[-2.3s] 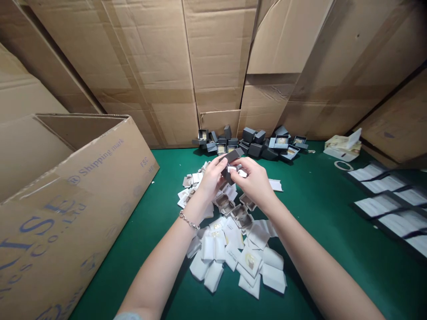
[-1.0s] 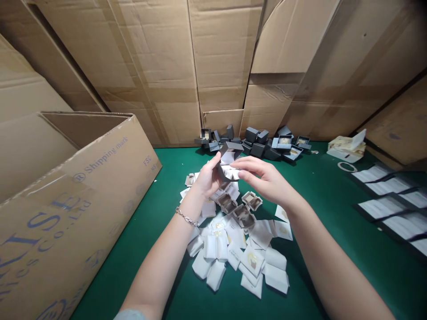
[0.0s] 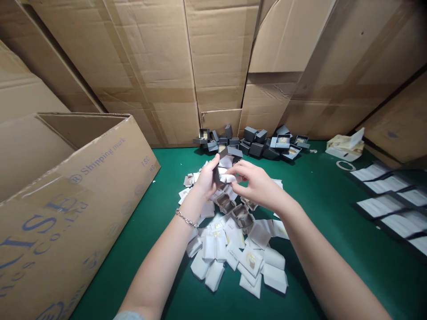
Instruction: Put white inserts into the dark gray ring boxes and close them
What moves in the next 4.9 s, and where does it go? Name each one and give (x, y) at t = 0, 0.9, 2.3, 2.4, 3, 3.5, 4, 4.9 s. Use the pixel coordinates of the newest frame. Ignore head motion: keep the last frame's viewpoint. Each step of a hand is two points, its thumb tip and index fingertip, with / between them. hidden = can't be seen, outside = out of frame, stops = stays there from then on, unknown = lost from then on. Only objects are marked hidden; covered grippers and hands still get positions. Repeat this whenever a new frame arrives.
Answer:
white ring cushion insert: (227, 177) (226, 170) (225, 169) (226, 170) (230, 171) (231, 170) (227, 169) (224, 168)
left hand: (220, 152)/(226, 161) (219, 152)/(224, 161) (212, 150)/(219, 147) (212, 151)/(219, 147) (217, 154)/(221, 146) (216, 154)/(220, 146) (215, 152)/(221, 153) (220, 155)/(225, 164)
right hand: (234, 183)/(225, 180) (236, 174)/(236, 176) (224, 173)/(232, 178) (226, 173)/(233, 177) (230, 173)/(233, 166) (228, 172)/(229, 166) (226, 172)/(225, 169) (226, 172)/(220, 168)

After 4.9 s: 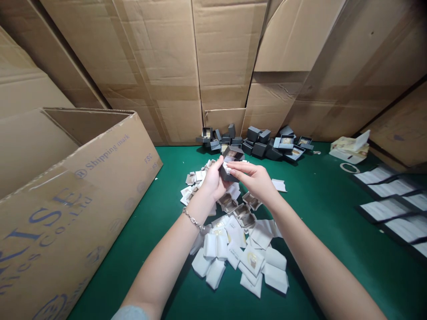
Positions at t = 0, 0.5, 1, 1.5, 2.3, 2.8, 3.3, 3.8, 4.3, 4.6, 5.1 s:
dark gray ring box: (230, 165) (229, 162) (232, 154) (224, 155) (232, 171) (234, 171) (235, 170) (236, 171) (237, 171) (231, 167) (236, 156)
white ring cushion insert: (228, 167) (228, 165) (235, 159) (235, 158) (239, 161) (243, 162) (247, 161) (244, 160) (245, 161) (242, 164) (242, 166)
left hand: (224, 154)/(229, 163) (222, 154)/(228, 159) (229, 154)/(233, 159) (240, 167)/(237, 159) (249, 172)/(243, 162) (252, 168)/(242, 164) (251, 168)/(243, 159) unknown
right hand: (230, 171)/(224, 167) (228, 178)/(219, 168) (235, 172)/(226, 164) (245, 166)/(236, 156) (245, 163)/(242, 161) (249, 160)/(245, 162) (246, 160)/(251, 153) (246, 160)/(245, 158) (247, 159)/(250, 160) (244, 160)/(242, 158) (243, 158)/(245, 168)

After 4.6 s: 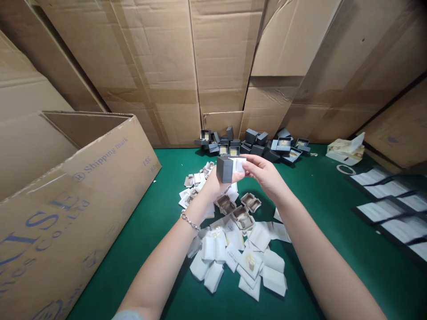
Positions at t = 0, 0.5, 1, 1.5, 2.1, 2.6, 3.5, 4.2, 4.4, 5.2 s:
dark gray ring box: (228, 170) (233, 158) (235, 160) (236, 159) (234, 160) (235, 160) (228, 169) (217, 169) (213, 165) (219, 164)
white ring cushion insert: (240, 166) (240, 168) (236, 170) (237, 169) (236, 169) (237, 170) (230, 179) (220, 174) (217, 172) (223, 167)
left hand: (249, 176)/(243, 167) (240, 168)/(238, 169) (238, 164)/(232, 180) (238, 162)/(232, 176) (239, 167)/(232, 179) (240, 168)/(233, 178) (237, 163)/(235, 165) (223, 161)/(226, 161) (217, 158)/(220, 158) (221, 160)/(220, 159)
right hand: (241, 162)/(239, 160) (240, 160)/(243, 171) (236, 163)/(235, 177) (236, 163)/(250, 181) (235, 165)/(249, 182) (236, 167)/(249, 180) (230, 181)/(244, 187) (243, 184)/(246, 192) (237, 190)/(239, 197) (220, 199)/(218, 198)

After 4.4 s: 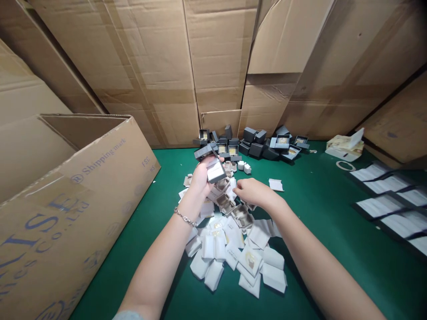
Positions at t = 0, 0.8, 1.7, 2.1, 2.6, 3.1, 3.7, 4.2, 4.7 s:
dark gray ring box: (211, 164) (218, 163) (232, 172) (233, 174) (236, 176) (240, 175) (244, 177) (242, 176) (273, 174)
white ring cushion insert: (215, 171) (221, 166) (232, 172) (234, 176) (238, 179) (242, 183) (243, 187) (242, 186) (273, 179)
white lid liner insert: hidden hidden (240, 158) (235, 166) (236, 169) (240, 167) (243, 170) (243, 167) (272, 166)
left hand: (215, 157)/(218, 157) (219, 160)/(218, 159) (224, 158)/(237, 164) (224, 155)/(241, 164) (227, 156)/(243, 164) (240, 179)/(243, 162) (240, 181)/(243, 161) (242, 180)/(240, 161) (237, 174)/(234, 163)
right hand: (236, 189)/(238, 196) (219, 198)/(218, 197) (248, 160)/(246, 162) (244, 166)/(243, 169) (244, 167)/(242, 169) (242, 161)/(246, 151) (235, 170)/(233, 168) (236, 169)/(235, 165) (281, 167)/(278, 163)

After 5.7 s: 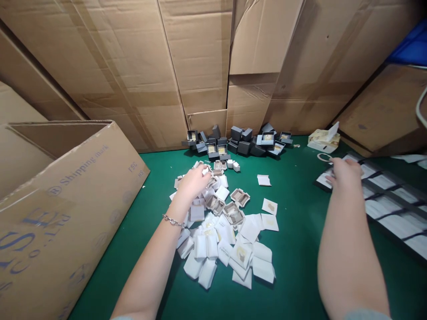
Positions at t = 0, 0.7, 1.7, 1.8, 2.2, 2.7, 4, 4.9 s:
dark gray ring box: (276, 149) (276, 149) (286, 162) (283, 162) (252, 167) (236, 161) (211, 170) (198, 171)
white padded insert: hidden hidden hidden hidden hidden (214, 165) (206, 156) (200, 158)
left hand: (209, 173)/(208, 169) (209, 188)/(209, 182) (207, 188)/(209, 182) (207, 188)/(209, 183) (209, 187)/(207, 183) (214, 176)/(213, 168) (201, 152)/(209, 156) (202, 156)/(195, 162)

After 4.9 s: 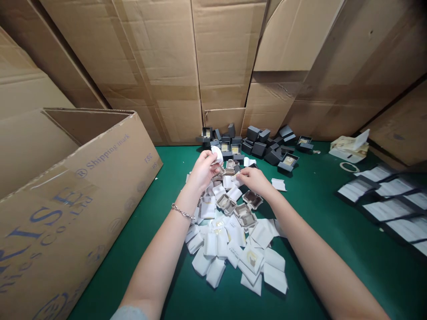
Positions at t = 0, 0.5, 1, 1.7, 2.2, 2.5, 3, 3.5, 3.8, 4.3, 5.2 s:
dark gray ring box: (219, 167) (220, 168) (237, 149) (231, 159) (234, 158) (238, 162) (245, 161) (246, 162) (246, 161) (242, 159) (246, 163)
flat white insert: (237, 179) (245, 165) (235, 173) (238, 168) (251, 159) (252, 153) (248, 160) (249, 160) (248, 161) (240, 159) (240, 166)
left hand: (219, 153)/(212, 158) (222, 153)/(215, 157) (227, 158)/(227, 161) (219, 151)/(234, 159) (223, 153)/(239, 161) (229, 156)/(240, 162) (234, 155)/(241, 163) (240, 157)/(243, 164) (243, 158)/(242, 164) (232, 157)/(235, 165) (237, 166)/(240, 167)
right hand: (238, 175)/(239, 184) (245, 158)/(240, 163) (238, 171)/(235, 180) (244, 170)/(240, 174) (256, 162)/(253, 157) (255, 157)/(248, 152) (255, 161)/(246, 158) (255, 161)/(248, 161) (254, 163)/(246, 160) (242, 166)/(242, 167) (245, 163)/(242, 165)

